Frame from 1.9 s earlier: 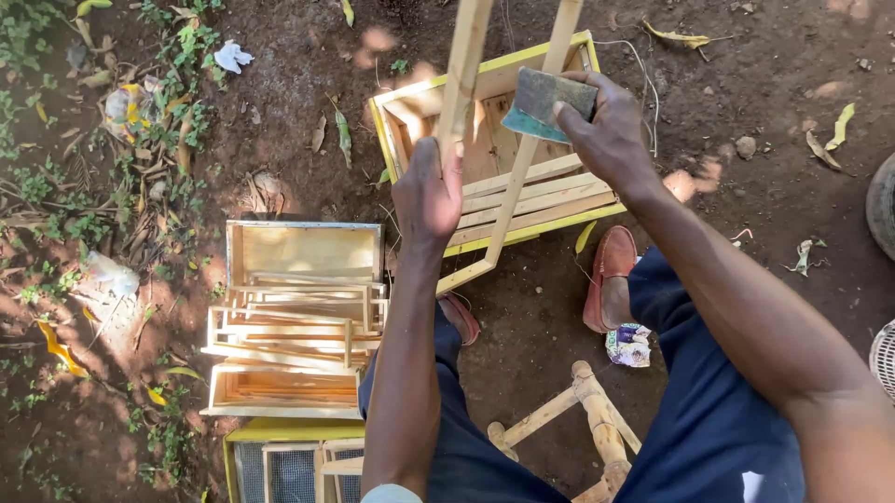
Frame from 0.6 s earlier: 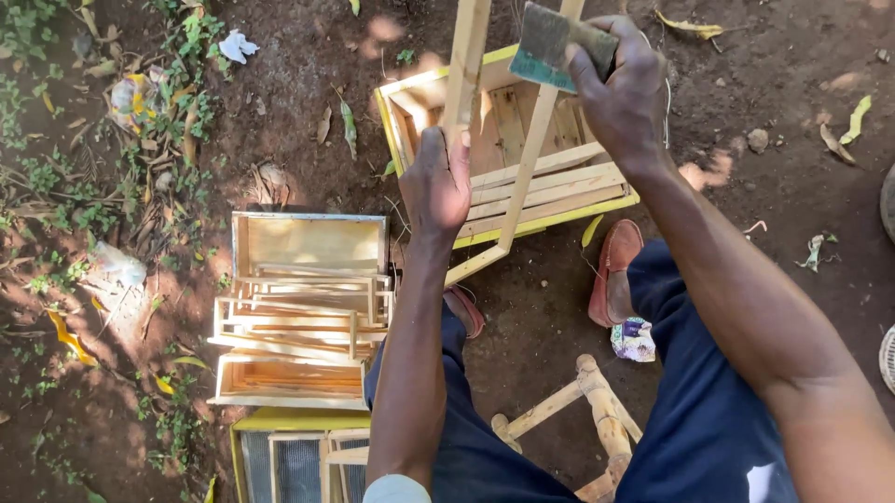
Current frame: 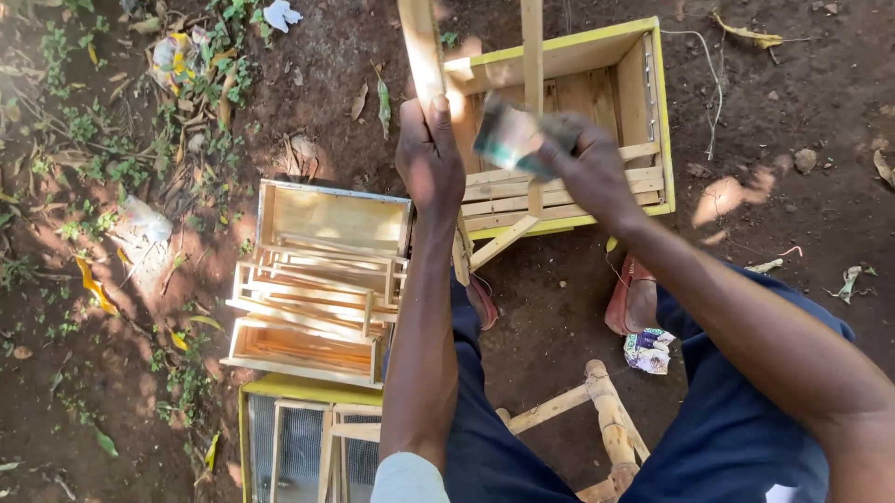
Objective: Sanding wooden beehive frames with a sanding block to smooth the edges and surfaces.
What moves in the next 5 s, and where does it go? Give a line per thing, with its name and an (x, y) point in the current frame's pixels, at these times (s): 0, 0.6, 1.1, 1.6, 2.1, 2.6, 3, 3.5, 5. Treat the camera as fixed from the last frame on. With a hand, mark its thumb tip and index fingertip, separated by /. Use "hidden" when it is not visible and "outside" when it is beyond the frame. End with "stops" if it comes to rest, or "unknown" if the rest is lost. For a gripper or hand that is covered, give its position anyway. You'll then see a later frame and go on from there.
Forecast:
green sanding block: (517, 138) (513, 161) (523, 125) (596, 97) (518, 191) (499, 200) (568, 99) (565, 141) (497, 111)
wooden beehive frame: (482, 91) (358, 96) (354, 109) (382, 100) (352, 108) (353, 104) (380, 90) (448, 91) (439, 166)
left hand: (436, 106)/(442, 123) (317, 124)/(338, 123) (298, 144)/(305, 140) (303, 146)/(334, 135) (289, 160)/(318, 145) (288, 169)/(320, 160) (334, 154)/(356, 148) (372, 124)/(392, 118) (465, 139)/(497, 157)
right hand: (540, 140)/(533, 130) (548, 205)/(535, 191) (550, 158)/(519, 135) (612, 126)/(612, 76) (527, 219)/(511, 181) (524, 233)/(490, 211) (568, 162)/(561, 108) (593, 153)/(571, 133) (523, 147)/(489, 117)

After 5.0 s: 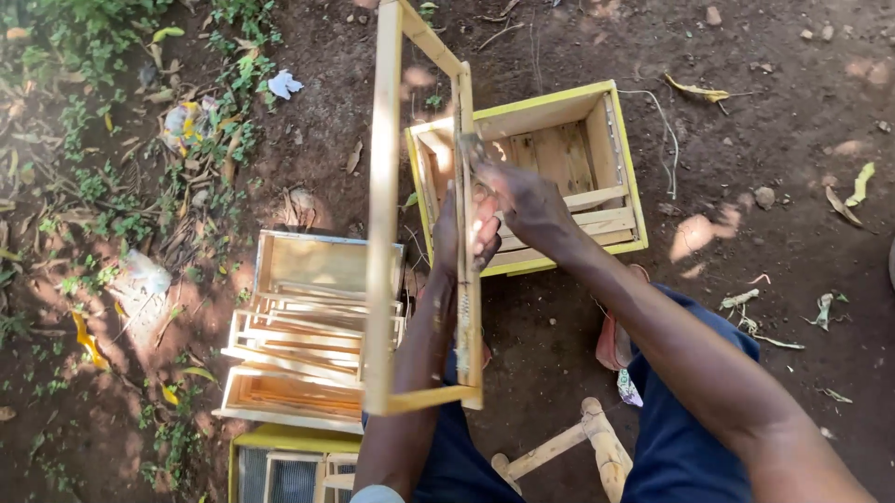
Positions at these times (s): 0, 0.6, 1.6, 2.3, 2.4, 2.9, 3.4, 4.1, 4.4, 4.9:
green sanding block: (474, 161) (524, 135) (455, 255) (494, 298) (498, 277) (531, 284) (538, 103) (556, 59) (589, 82) (522, 186)
wooden beehive frame: (425, 210) (390, 209) (369, 214) (361, 232) (381, 223) (397, 193) (449, 162) (472, 200) (488, 220) (488, 227)
left hand: (448, 185)/(476, 200) (425, 176)/(465, 181) (376, 161)/(407, 166) (337, 182)/(373, 178) (356, 170)/(395, 167) (305, 176)/(340, 168) (427, 165)/(411, 181) (502, 213)/(469, 219) (513, 205)/(482, 211) (534, 221)/(498, 215)
right hand: (499, 191)/(467, 165) (533, 155)/(513, 129) (490, 285)/(451, 271) (506, 294)/(490, 276) (505, 273)/(491, 252) (536, 274)/(530, 276) (569, 139)/(549, 96) (572, 89)/(551, 79) (608, 105)/(593, 93) (525, 211)/(512, 191)

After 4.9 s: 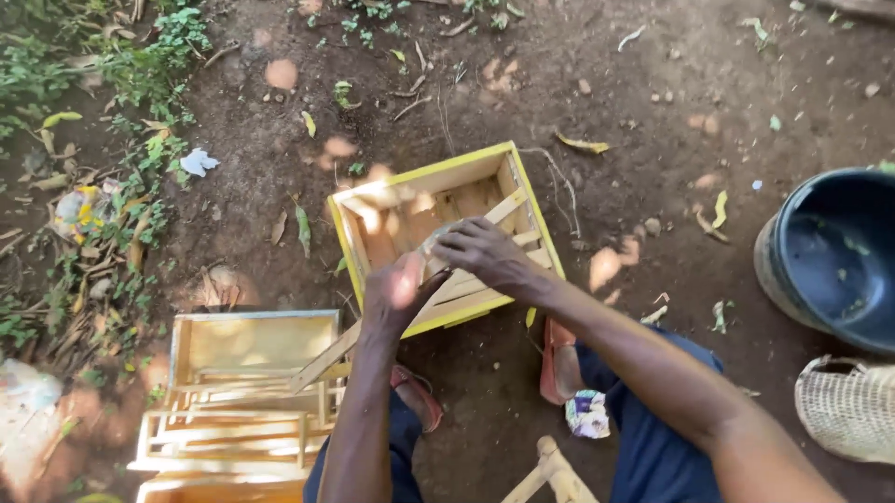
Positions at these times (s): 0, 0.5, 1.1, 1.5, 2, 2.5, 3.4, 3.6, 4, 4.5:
green sanding block: (442, 245) (470, 194) (424, 219) (419, 233) (475, 173) (572, 122) (505, 149) (501, 149) (479, 178) (465, 215)
wooden beehive frame: (413, 286) (447, 239) (431, 240) (450, 237) (436, 236) (416, 189) (452, 259) (448, 262) (448, 275) (416, 255)
left hand: (455, 276)/(421, 274) (414, 268)/(392, 265) (417, 263)/(396, 264) (437, 256)/(417, 255) (414, 265)/(392, 255) (353, 251)/(341, 256) (401, 251)/(406, 256) (410, 252)/(402, 255) (440, 259)/(421, 260) (384, 248)/(377, 261)
right hand: (447, 268)/(433, 250) (481, 222)/(467, 201) (440, 240)/(425, 234) (435, 261)/(413, 253) (501, 195)/(468, 181) (575, 141)/(570, 106) (503, 158)/(512, 132) (499, 168)/(497, 139) (486, 188)/(464, 162) (467, 214)/(467, 204)

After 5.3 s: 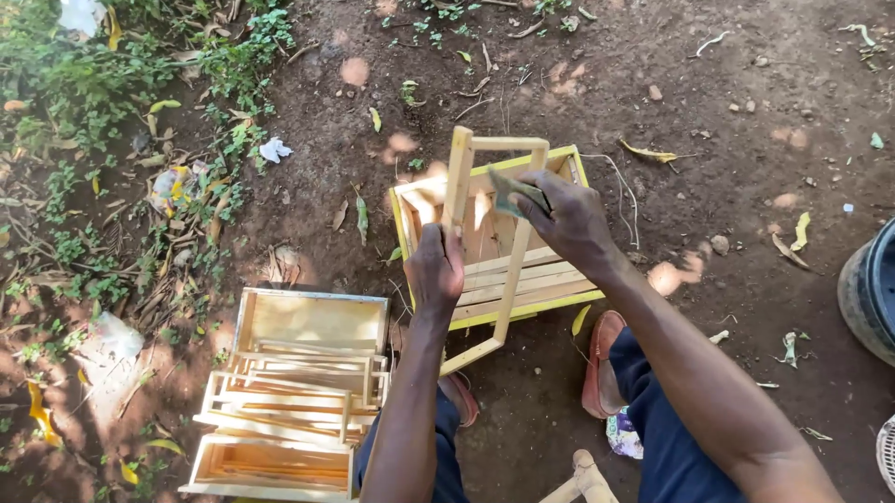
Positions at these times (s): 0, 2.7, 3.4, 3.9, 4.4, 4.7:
green sanding block: (515, 194) hidden hidden (619, 264) (628, 182) (647, 173)
wooden beehive frame: (487, 249) outside outside outside stops
left hand: (461, 230)/(452, 244) outside outside outside/(308, 495) (482, 268)/(488, 268) (509, 267)/(498, 261)

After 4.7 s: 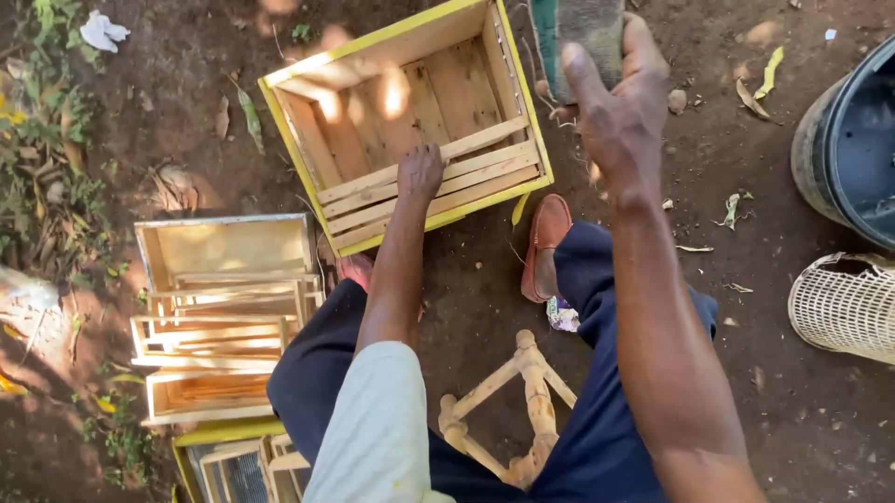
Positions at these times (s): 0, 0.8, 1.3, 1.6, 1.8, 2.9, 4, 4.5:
green sanding block: (578, 42) (624, 5) (413, 159) (396, 140) (458, 63) (541, 37) (541, 33) (449, 100)
wooden beehive frame: (424, 159) (283, 62) (241, 103) (315, 121) (398, 163) (438, 199) (433, 211) (443, 232)
left hand: (444, 159)/(430, 153) (215, 89)/(216, 92) (186, 161)/(204, 146) (260, 159)/(273, 165) (343, 183)/(345, 187) (391, 191)/(387, 196) (416, 190)/(402, 198) (429, 198)/(414, 196)
right hand: (568, 40)/(581, 33) (595, 33)/(609, 11) (404, 178)/(409, 172) (386, 142)/(386, 127) (475, 62)/(448, 46) (549, 41)/(528, 24) (532, 69)/(521, 22) (459, 118)/(431, 88)

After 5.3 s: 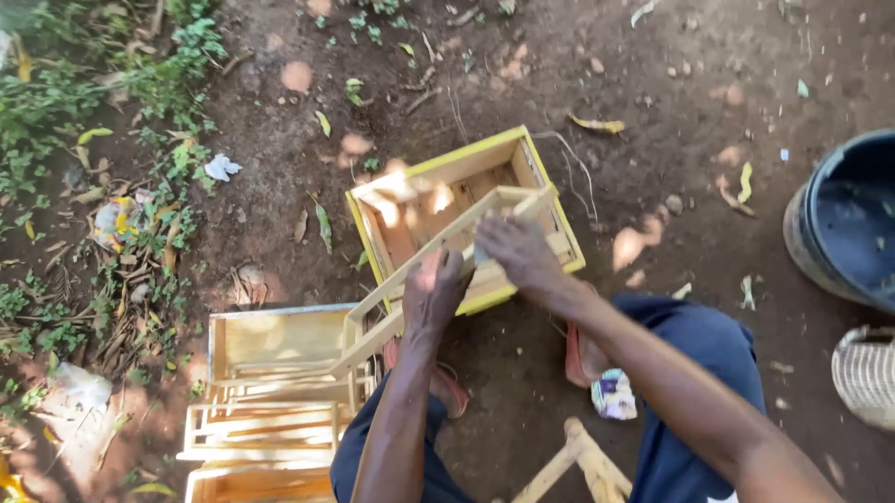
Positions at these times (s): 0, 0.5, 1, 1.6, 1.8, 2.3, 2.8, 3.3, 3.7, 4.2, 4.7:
green sanding block: (485, 245) (584, 152) (518, 190) (545, 159) (499, 184) (457, 277) (451, 340) (483, 255) (515, 219) (573, 138) (475, 205)
wooden beehive frame: (441, 277) (449, 255) (453, 273) (472, 259) (473, 256) (439, 233) (351, 231) (369, 208) (459, 220) (484, 244) (470, 220)
left hand: (467, 268)/(454, 271) (469, 252)/(444, 262) (480, 263)/(455, 268) (442, 245)/(443, 240) (443, 234)/(448, 251) (378, 222)/(398, 217) (288, 233)/(304, 234) (320, 236)/(342, 231) (417, 233)/(418, 241) (431, 244)/(438, 254) (439, 231)/(434, 245)
right hand: (494, 246)/(483, 230) (604, 178)/(582, 134) (520, 204)/(496, 183) (563, 172)/(543, 136) (519, 189)/(491, 164) (442, 286)/(423, 276) (451, 330)/(439, 323) (490, 253)/(478, 242) (524, 205)/(512, 204) (580, 139)/(584, 136) (472, 204)/(478, 193)

